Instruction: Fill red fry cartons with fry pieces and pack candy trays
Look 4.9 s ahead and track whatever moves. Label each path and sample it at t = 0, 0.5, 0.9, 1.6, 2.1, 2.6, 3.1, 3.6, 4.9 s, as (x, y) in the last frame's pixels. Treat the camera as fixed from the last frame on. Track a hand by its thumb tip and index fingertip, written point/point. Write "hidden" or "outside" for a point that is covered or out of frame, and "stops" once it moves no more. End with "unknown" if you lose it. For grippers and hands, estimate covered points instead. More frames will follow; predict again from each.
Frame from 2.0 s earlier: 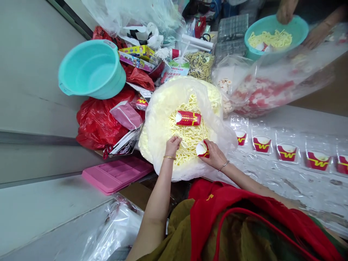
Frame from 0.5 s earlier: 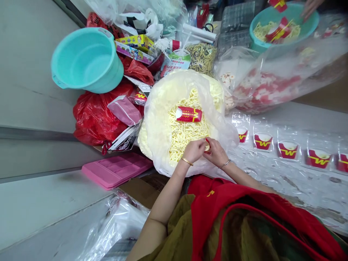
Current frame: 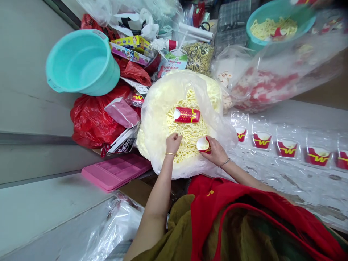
red fry carton: (204, 145) (201, 146) (199, 148) (204, 148) (203, 149) (203, 152) (274, 164) outside hidden
left hand: (182, 136)/(180, 141) (181, 139)/(178, 144) (196, 147)/(193, 147) (186, 140)/(186, 140) (204, 155)/(203, 148) (212, 163)/(213, 156) (277, 178)/(281, 171) outside (201, 140)/(197, 134)
right hand: (201, 152)/(205, 137) (199, 153)/(201, 138) (196, 155)/(197, 140) (202, 155)/(205, 139) (201, 154)/(202, 140) (209, 158)/(207, 146) (264, 169)/(271, 157) outside unknown

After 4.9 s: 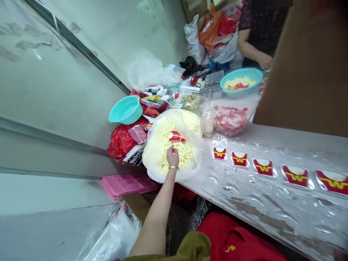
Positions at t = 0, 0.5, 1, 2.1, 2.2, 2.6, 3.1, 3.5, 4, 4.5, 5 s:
red fry carton: hidden hidden (174, 139) (177, 157) (179, 161) (184, 161) (182, 160) (177, 157) (177, 159) (178, 159) (183, 159)
left hand: (176, 149)/(175, 146) (172, 137)/(168, 136) (172, 139)/(170, 139) (174, 154)/(173, 156) (176, 157)/(177, 158) (178, 147)/(181, 145) (171, 150)/(170, 153) (172, 156)/(170, 157) (174, 155)/(174, 154) (172, 154)/(173, 154) (175, 152)/(175, 151)

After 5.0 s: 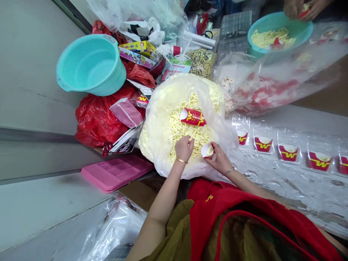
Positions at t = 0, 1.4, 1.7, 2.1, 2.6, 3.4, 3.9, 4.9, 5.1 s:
red fry carton: (208, 152) (210, 146) (210, 146) (202, 146) (207, 147) (213, 147) (213, 152) outside outside
left hand: (195, 141)/(193, 139) (195, 140)/(195, 136) (190, 139)/(190, 139) (196, 141)/(192, 144) (203, 146)/(202, 148) (191, 139)/(192, 137) (211, 152)/(208, 148) outside outside
right hand: (206, 158)/(210, 143) (206, 153)/(211, 139) (206, 153)/(212, 139) (199, 152)/(203, 138) (203, 152)/(205, 138) (209, 154)/(214, 139) (208, 156)/(211, 142) outside outside

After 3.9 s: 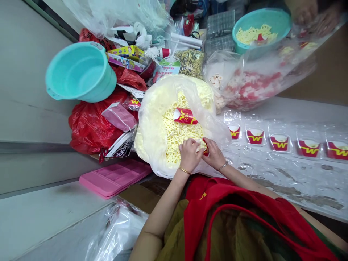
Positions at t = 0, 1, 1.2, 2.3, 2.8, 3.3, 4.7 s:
red fry carton: (203, 148) (343, 192) outside outside stops
red fry carton: hidden hidden hidden hidden hidden (174, 115) (196, 148)
left hand: (202, 148)/(200, 145) outside outside (251, 146)/(246, 140) (178, 117)/(175, 117) (168, 115)/(167, 115) (189, 143)/(186, 143)
right hand: (201, 152)/(202, 138) outside outside unknown

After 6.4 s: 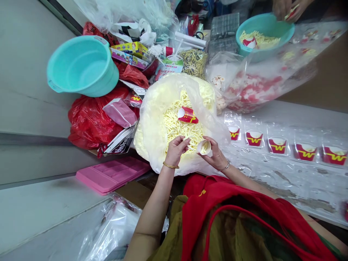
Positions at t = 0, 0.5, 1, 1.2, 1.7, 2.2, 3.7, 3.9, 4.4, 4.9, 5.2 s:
red fry carton: (205, 148) (202, 147) (201, 148) (203, 147) (206, 147) (206, 144) (207, 141) (204, 142) (203, 144) (208, 154) (229, 160)
left hand: (190, 140)/(187, 141) (190, 141)/(186, 142) (199, 145)/(196, 144) (201, 148)/(201, 145) (195, 140)/(195, 137) (188, 136)/(187, 138) (192, 134)/(190, 136) (186, 136)/(184, 139) (206, 152)/(204, 145) (207, 152)/(206, 149) (229, 164)/(229, 162)
right hand: (201, 154)/(206, 139) (203, 154)/(203, 142) (201, 155)/(202, 139) (201, 154)/(202, 140) (205, 154)/(208, 139) (203, 151)/(208, 136) (205, 149)/(209, 135) (202, 150)/(205, 136) (201, 151)/(201, 137) (205, 158)/(205, 144) (225, 162)/(224, 149)

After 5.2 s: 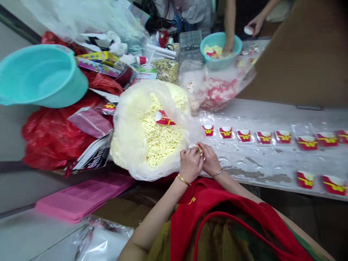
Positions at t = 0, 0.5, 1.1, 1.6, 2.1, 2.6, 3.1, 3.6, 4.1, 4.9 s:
red fry carton: (200, 152) (301, 165) (307, 170) (295, 173) (281, 174) stops
red fry carton: hidden hidden hidden hidden hidden (164, 122) (146, 122) (193, 148) (189, 145) (173, 144)
left hand: (203, 156)/(203, 154) (286, 174)/(288, 171) (294, 172)/(295, 173) (282, 168)/(282, 162) (157, 118)/(156, 117) (159, 120)/(157, 121) (141, 125)/(142, 126) (178, 135)/(175, 129) (179, 135)/(177, 131) (167, 144)/(166, 144)
right hand: (201, 155)/(198, 143) (281, 171)/(287, 159) (295, 177)/(299, 171) (289, 176)/(287, 172) unknown

